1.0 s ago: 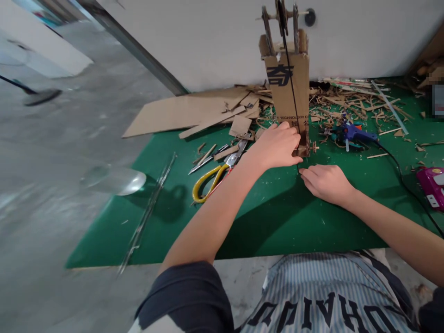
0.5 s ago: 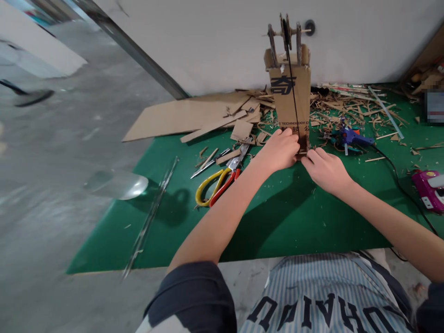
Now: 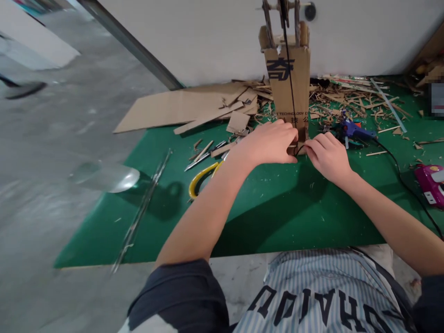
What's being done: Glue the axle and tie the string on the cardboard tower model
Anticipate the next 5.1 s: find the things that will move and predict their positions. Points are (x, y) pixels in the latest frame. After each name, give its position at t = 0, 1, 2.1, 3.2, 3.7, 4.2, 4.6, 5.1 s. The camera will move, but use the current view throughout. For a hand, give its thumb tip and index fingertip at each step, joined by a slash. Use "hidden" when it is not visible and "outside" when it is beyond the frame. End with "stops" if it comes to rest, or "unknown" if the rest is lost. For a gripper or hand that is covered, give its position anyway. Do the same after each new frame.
left hand: (294, 160)/(291, 148) (294, 139)/(296, 140) (296, 132)/(291, 143) (291, 126)/(293, 133) (296, 135)/(296, 141) (299, 150)/(292, 152) (294, 147)/(292, 152) (294, 148)/(293, 151)
right hand: (307, 145)/(304, 146) (302, 134)/(299, 137) (297, 143)/(298, 145) (306, 178)/(305, 184) (301, 178)/(312, 179) (300, 163)/(301, 161) (295, 161)/(304, 163) (303, 157)/(302, 158)

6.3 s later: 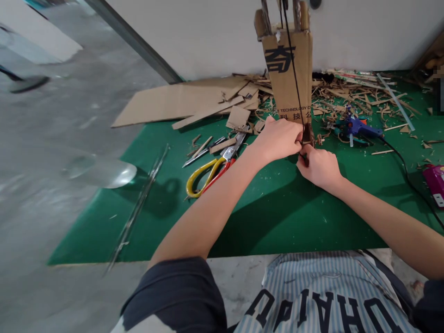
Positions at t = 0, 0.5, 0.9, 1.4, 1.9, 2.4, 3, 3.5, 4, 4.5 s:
cardboard tower model: (290, 75) (294, 75) (298, 79) (291, 79) (289, 76) (291, 78) (285, 77) stops
right hand: (303, 159)/(303, 157) (309, 150)/(310, 152) (309, 150)/(311, 156) (309, 147)/(300, 146) (309, 153)/(307, 149) (312, 142)/(308, 142) (312, 144)/(310, 142) (312, 144)/(309, 142) (309, 139)/(306, 141) (310, 134)/(304, 140)

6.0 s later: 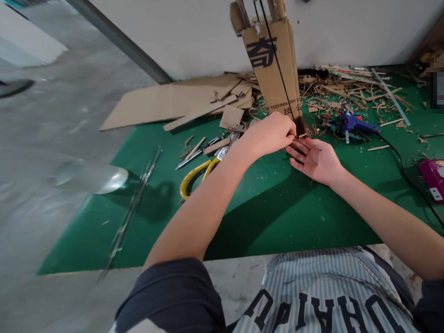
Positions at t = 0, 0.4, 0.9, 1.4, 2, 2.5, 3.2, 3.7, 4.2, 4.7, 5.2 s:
cardboard tower model: (275, 68) (273, 68) (271, 67) (272, 69) (282, 73) stops
black string: (284, 83) (288, 83) (289, 83) (287, 82) (289, 86) stops
right hand: (304, 139)/(299, 138) (304, 140)/(299, 139) (301, 140)/(298, 140) (296, 143)/(299, 144) (295, 155)/(293, 150) (299, 147)/(298, 152) (309, 145)/(308, 147) (309, 144)/(306, 147) (308, 147)/(305, 149) (297, 168)/(317, 174) (299, 152)/(304, 150)

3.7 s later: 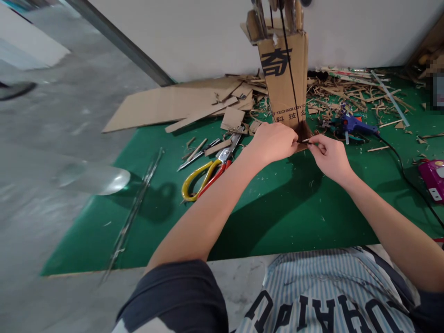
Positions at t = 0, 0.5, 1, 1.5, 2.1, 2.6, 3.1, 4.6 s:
left hand: (293, 143)/(289, 151) (292, 143)/(289, 151) (294, 141)/(291, 142) (301, 142)/(299, 146) (296, 144)/(295, 149) (295, 146)/(292, 148) (293, 149)/(299, 148) (289, 149)/(294, 154)
right hand: (310, 145)/(307, 148) (309, 148)/(306, 150) (298, 169)/(318, 175) (300, 153)/(304, 151) (304, 150)/(306, 155) (301, 153)/(304, 154) (299, 158)/(299, 157) (303, 152)/(296, 152)

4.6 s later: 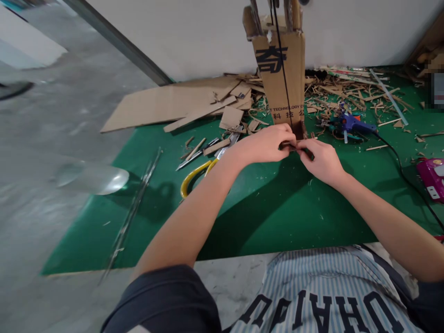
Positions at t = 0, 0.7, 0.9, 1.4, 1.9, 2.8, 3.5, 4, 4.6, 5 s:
left hand: (288, 149)/(293, 153) (291, 141)/(294, 140) (289, 140)/(294, 137) (289, 136)/(294, 135) (289, 134)/(294, 134) (294, 139)/(297, 138) (289, 137)/(292, 135) (290, 140)/(297, 135) (290, 138)/(294, 144) (293, 138)/(294, 146)
right hand: (302, 151)/(295, 151) (309, 143)/(299, 141) (307, 141)/(297, 140) (298, 150)/(289, 147) (296, 145)/(295, 130) (314, 130)/(309, 131) (303, 138)/(296, 132) (300, 139)/(295, 140) (299, 148)/(298, 136) (302, 139)/(293, 135)

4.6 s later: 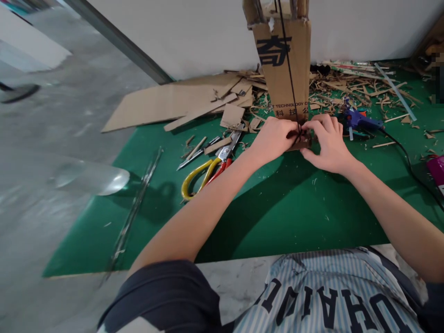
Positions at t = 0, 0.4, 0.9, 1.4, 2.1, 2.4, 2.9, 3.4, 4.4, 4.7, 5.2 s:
left hand: (293, 135)/(297, 142) (296, 136)/(297, 144) (295, 135)/(300, 140) (292, 138)/(301, 142) (293, 140)/(300, 146) (294, 139)/(296, 144) (295, 141)/(306, 132) (296, 136)/(304, 127) (297, 141)/(305, 143) (298, 139)/(305, 138) (302, 139)/(304, 137)
right hand: (303, 145)/(301, 133) (306, 136)/(296, 132) (301, 160)/(306, 161) (296, 164)/(296, 158) (290, 172)/(293, 150) (289, 172)/(290, 151) (309, 147)/(305, 147) (310, 143)/(306, 142) (310, 150)/(310, 145) (314, 143)/(311, 147) (304, 162)/(307, 166)

